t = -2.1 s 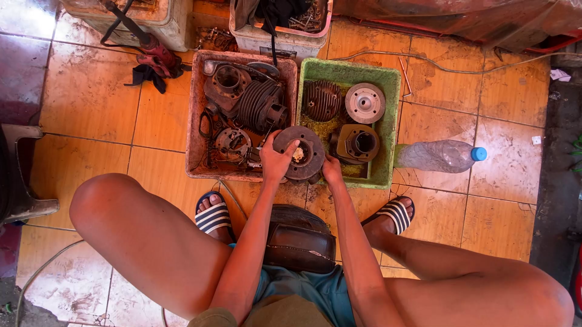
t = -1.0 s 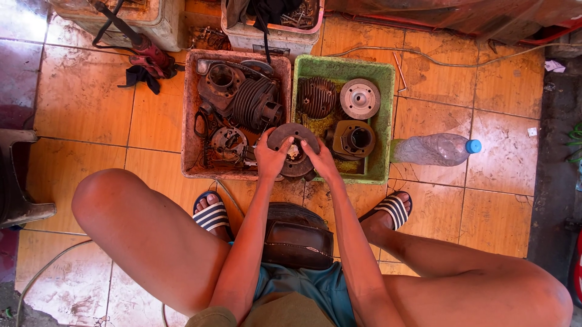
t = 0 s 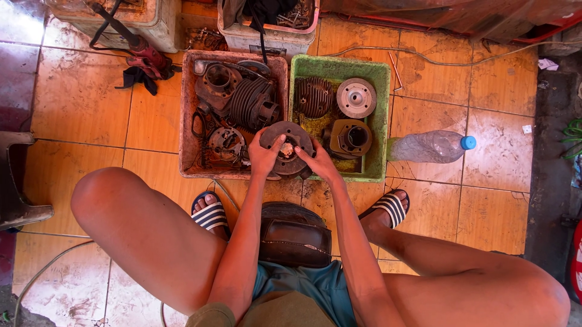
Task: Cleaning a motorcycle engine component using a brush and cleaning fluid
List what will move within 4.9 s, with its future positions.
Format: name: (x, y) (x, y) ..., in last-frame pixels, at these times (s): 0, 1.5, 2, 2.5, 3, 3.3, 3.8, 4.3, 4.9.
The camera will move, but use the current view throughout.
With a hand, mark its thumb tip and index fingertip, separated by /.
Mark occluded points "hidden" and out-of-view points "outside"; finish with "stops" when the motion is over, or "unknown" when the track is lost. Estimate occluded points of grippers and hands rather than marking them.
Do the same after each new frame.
round finned engine cylinder: (286, 147) (364, 126) (364, 130) (366, 129) (367, 133) (367, 133) (379, 129) (376, 127) (379, 130)
left hand: (285, 134)/(272, 127) (363, 120)/(356, 110) (366, 123)/(356, 116) (370, 122)/(353, 112) (371, 128)/(359, 115) (371, 128)/(357, 116) (396, 117)/(386, 97) (420, 145)/(435, 124) (406, 122)/(384, 94)
right hand: (293, 148)/(308, 138) (376, 121)/(390, 117) (380, 114)/(394, 123) (388, 110)/(397, 126) (379, 130)/(390, 133) (378, 133)/(391, 136) (409, 153)/(418, 158) (407, 148)/(426, 145) (428, 138)/(433, 151)

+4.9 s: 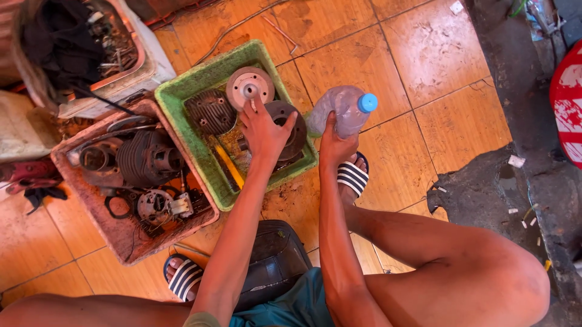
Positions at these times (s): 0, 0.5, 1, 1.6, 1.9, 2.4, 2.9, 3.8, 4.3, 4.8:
round finned engine cylinder: (279, 130) (281, 134) (278, 136) (278, 141) (275, 139) (268, 135) (264, 147) (259, 153) (258, 152) (267, 141)
clear plastic bottle with blue cap: (338, 111) (319, 115) (313, 118) (311, 120) (309, 116) (290, 99) (286, 105) (314, 107) stops
left hand: (295, 112)/(256, 95) (278, 136)/(260, 121) (274, 139)/(259, 130) (268, 143)/(256, 136) (266, 140)/(253, 133) (258, 136)/(249, 133) (255, 149)/(245, 147) (247, 156)/(238, 154) (246, 154)/(238, 152) (257, 143)/(248, 141)
right hand: (330, 113)/(346, 119) (310, 117)/(326, 116) (307, 127)/(314, 123) (304, 123)/(311, 121) (301, 120)/(308, 117) (282, 105)/(309, 93) (277, 115)/(304, 99) (307, 107)/(315, 109) (296, 134)/(299, 141) (262, 135)/(277, 129)

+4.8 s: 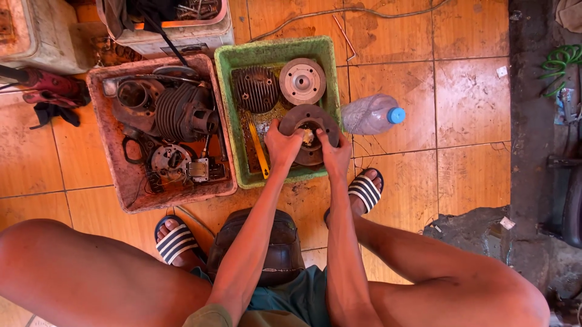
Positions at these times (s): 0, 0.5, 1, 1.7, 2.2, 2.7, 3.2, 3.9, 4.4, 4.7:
round finned engine cylinder: (309, 134) (306, 134) (292, 141) (288, 141) (260, 134) (253, 128) (258, 131) (276, 142) stops
dark engine cylinder with square flange: hidden hidden hidden hidden (299, 144) (278, 154) (275, 158) hidden hidden hidden
left hand: (303, 132)/(293, 127) (298, 130)/(289, 126) (283, 139)/(274, 133) (280, 140)/(271, 135) (258, 138)/(245, 127) (252, 135)/(236, 125) (253, 133)/(235, 121) (270, 141)/(259, 137) (268, 146)/(259, 142) (268, 141)/(247, 124)
right hand: (315, 126)/(325, 125) (313, 125)/(330, 121) (296, 134)/(313, 130) (316, 148)/(307, 129) (292, 158)/(302, 130) (280, 165)/(287, 140) (287, 122)/(288, 119) (278, 141)/(305, 134) (279, 148)/(309, 138) (281, 144)/(309, 138)

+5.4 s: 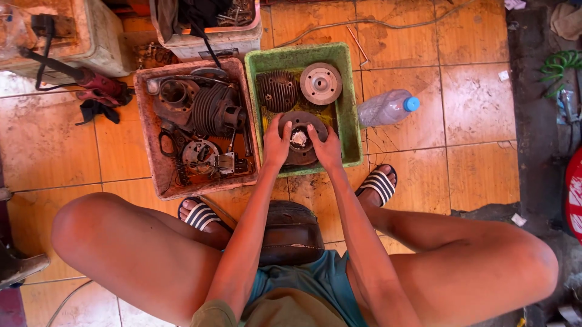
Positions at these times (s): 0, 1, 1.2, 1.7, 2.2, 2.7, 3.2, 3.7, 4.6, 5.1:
clear plastic bottle with blue cap: (386, 108) (386, 107) (387, 107) (392, 101) (395, 67) (369, 135) (377, 133) (378, 132) (372, 129) (368, 129)
right hand: (302, 123)/(324, 124) (361, 114)/(394, 119) (368, 112)/(376, 115) (385, 111)/(385, 113) (418, 68)/(419, 58) (323, 113)/(338, 110) (317, 121)/(331, 107) (321, 118)/(332, 105) (318, 125)/(320, 113) (312, 138)/(315, 125)

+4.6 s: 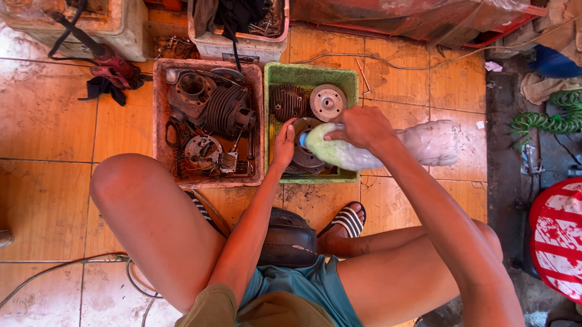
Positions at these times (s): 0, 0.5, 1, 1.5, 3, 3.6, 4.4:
clear plastic bottle with blue cap: (380, 144) (379, 143) (382, 139) (385, 138) (382, 143) (392, 146) (409, 158)
right hand: (330, 134)/(332, 124) (324, 145)/(327, 135) (326, 146)/(334, 142) (332, 139)/(337, 133) (329, 149)/(331, 141) (338, 157)/(338, 149) (354, 169)/(354, 160)

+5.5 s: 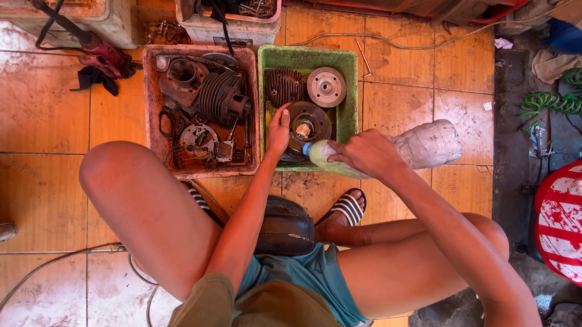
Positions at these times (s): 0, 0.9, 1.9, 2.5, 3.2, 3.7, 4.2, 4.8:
clear plastic bottle with blue cap: (384, 150) (389, 143) (406, 157) (399, 170) (381, 177) (371, 181) (385, 184) (372, 168)
right hand: (333, 158)/(333, 147) (344, 136)/(344, 124) (356, 152)/(358, 141) (350, 168)/(349, 157) (333, 176)/(334, 164) (327, 175)/(329, 162) (348, 168)/(351, 154) (361, 166)/(369, 148)

